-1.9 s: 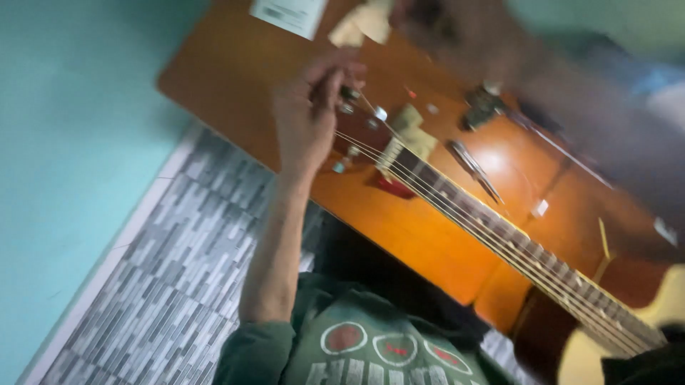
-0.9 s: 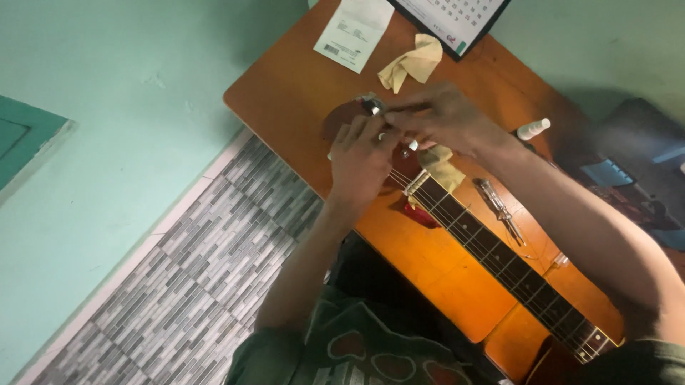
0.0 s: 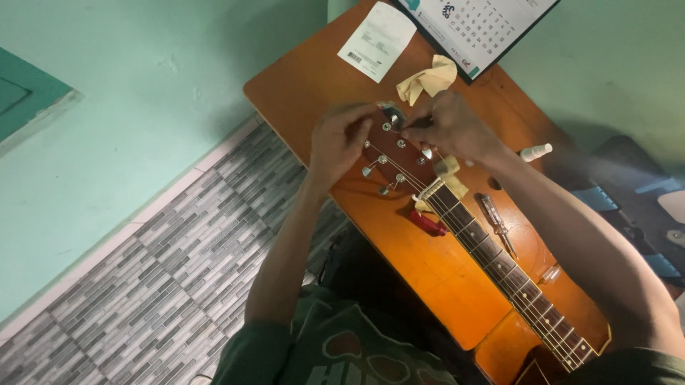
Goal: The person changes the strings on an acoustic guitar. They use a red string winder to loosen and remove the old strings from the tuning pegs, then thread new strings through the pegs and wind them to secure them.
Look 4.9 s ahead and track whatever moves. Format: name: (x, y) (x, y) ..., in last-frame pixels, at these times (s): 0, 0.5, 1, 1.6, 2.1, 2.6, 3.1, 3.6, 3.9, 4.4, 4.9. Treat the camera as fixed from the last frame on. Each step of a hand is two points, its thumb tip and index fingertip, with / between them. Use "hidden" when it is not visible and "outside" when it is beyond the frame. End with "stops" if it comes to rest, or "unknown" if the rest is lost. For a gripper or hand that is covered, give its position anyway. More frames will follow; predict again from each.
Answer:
red string winder: (427, 222) (427, 222) (427, 222) (427, 222) (427, 222) (427, 222) (427, 222) (427, 222) (427, 222) (427, 222) (453, 209)
new guitar string: (441, 156) (441, 161) (452, 165) (438, 165) (434, 167) (438, 168) (431, 168) (427, 162) (431, 162) (432, 166) (442, 170)
small round clear container: (391, 113) (391, 113) (391, 113) (391, 113) (391, 113) (391, 113) (391, 113) (366, 140) (351, 156) stops
left hand: (371, 119)/(378, 106) (372, 119)/(383, 115) (372, 123)/(381, 119) (373, 121)/(384, 116) (380, 115)/(385, 111) (386, 126)/(388, 114) (365, 115)/(390, 108) (387, 114)/(386, 116) stops
right hand: (405, 137)/(402, 135) (402, 133)/(396, 127) (404, 132)/(399, 129) (396, 127)/(396, 122) (390, 131)/(394, 118) (387, 139)/(405, 117) (391, 129)/(403, 118) (405, 143)/(396, 109) (413, 135)/(408, 128) (451, 203)/(452, 194) (473, 216)/(472, 206)

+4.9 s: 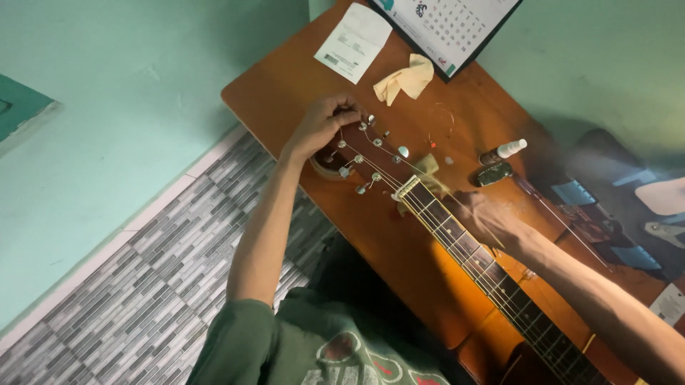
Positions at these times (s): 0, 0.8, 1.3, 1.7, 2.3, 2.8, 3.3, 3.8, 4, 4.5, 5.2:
red string winder: (428, 206) (480, 173) (389, 98) (370, 102) (375, 109) (378, 106) (378, 114) (375, 107) (373, 113) (384, 114) (380, 124)
right hand: (453, 213)/(453, 203) (485, 167)/(477, 166) (386, 103)/(380, 96) (381, 95)/(358, 98) (378, 93)/(374, 97) (385, 92)/(384, 105) (380, 112)/(378, 114) (378, 91)/(374, 86) (371, 102)/(367, 97) (384, 111)/(390, 121) (401, 118)/(397, 132)

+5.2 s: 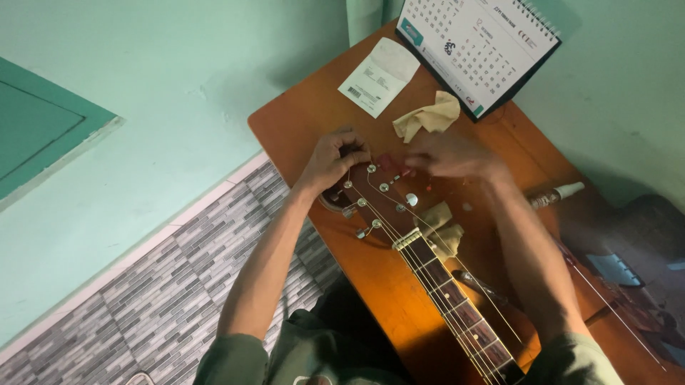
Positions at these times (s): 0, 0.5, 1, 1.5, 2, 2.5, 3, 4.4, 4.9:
left hand: (372, 155)/(368, 155) (399, 153)/(393, 153) (372, 178)/(388, 158) (393, 166)/(398, 156) (382, 168)/(388, 162) (370, 176)/(387, 166) (370, 158)/(389, 159) (382, 171)/(382, 163) (383, 172)/(381, 161)
right hand: (418, 161)/(414, 174) (400, 137)/(396, 143) (406, 136)/(402, 143) (401, 136)/(401, 145) (400, 136)/(401, 146) (397, 136)/(400, 145) (402, 134)/(408, 149) (416, 160)/(424, 176) (412, 144)/(413, 154)

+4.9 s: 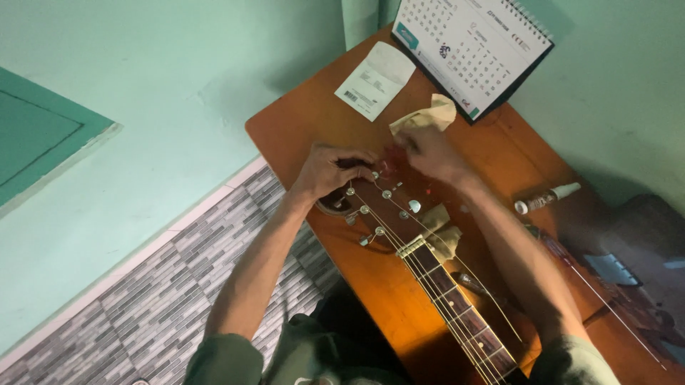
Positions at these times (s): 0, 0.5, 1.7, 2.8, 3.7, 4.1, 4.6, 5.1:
red string winder: (391, 159) (396, 170) (396, 169) (398, 170) (393, 174) (394, 171) stops
left hand: (378, 175)/(375, 163) (377, 178)/(379, 160) (373, 186)/(377, 183) (384, 189)/(381, 181) (374, 197)/(362, 192) (374, 193)/(358, 195) (373, 183)/(364, 144) (370, 189)/(383, 127)
right hand: (406, 146)/(407, 156) (405, 161)/(421, 179) (406, 161)/(405, 169) (406, 162)/(411, 173) (404, 171)/(418, 185) (395, 149)/(405, 165) (402, 157)/(418, 171) (401, 155)/(422, 171)

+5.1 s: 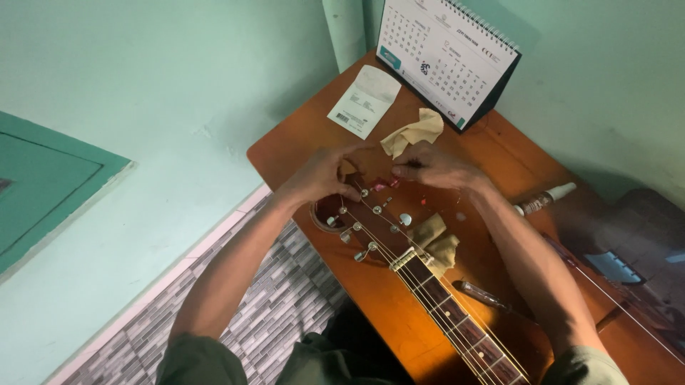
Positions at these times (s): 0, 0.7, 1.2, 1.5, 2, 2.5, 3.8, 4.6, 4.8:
new guitar string: (417, 245) (424, 239) (425, 241) (424, 241) (426, 240) (427, 245) (444, 284) (398, 236) (398, 235)
left hand: (363, 206)/(371, 145) (366, 203)/(370, 157) (372, 205)/(369, 157) (370, 202)/(366, 159) (372, 202)/(366, 160) (374, 203)/(371, 158) (440, 268)/(438, 253) (466, 311)/(463, 292) (466, 312)/(461, 299)
right hand: (389, 171)/(411, 184) (391, 173)/(396, 181) (384, 160)/(388, 173) (403, 181)/(403, 181) (392, 184)/(407, 193) (401, 157)/(412, 157) (443, 260)/(442, 286) (411, 175)/(389, 161) (408, 170)/(389, 166)

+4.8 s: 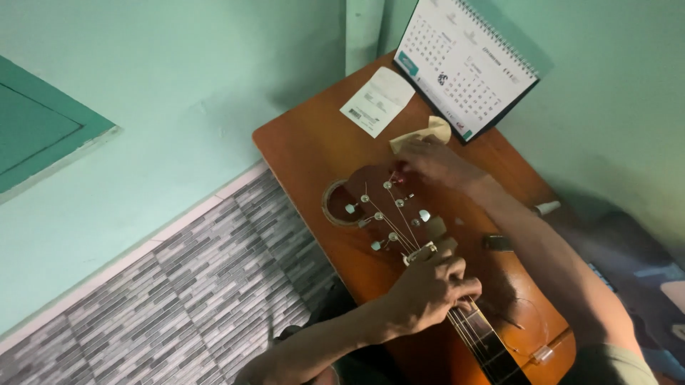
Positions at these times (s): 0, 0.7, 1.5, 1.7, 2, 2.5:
red string winder: (399, 173) (407, 185) (402, 182) (401, 183) (403, 178) (398, 174)
new guitar string: (410, 230) (407, 233) (401, 213) (406, 217) (404, 224) (404, 226)
left hand: (469, 307)/(467, 295) (469, 310)/(465, 297) (472, 268)/(456, 225) (453, 257)/(402, 203) (457, 265)/(413, 201) (453, 264)/(416, 201)
right hand: (416, 172)/(398, 166) (417, 186)/(436, 193) (413, 184)/(432, 187) (415, 184)/(433, 184) (423, 179)/(430, 185) (401, 156)/(411, 168)

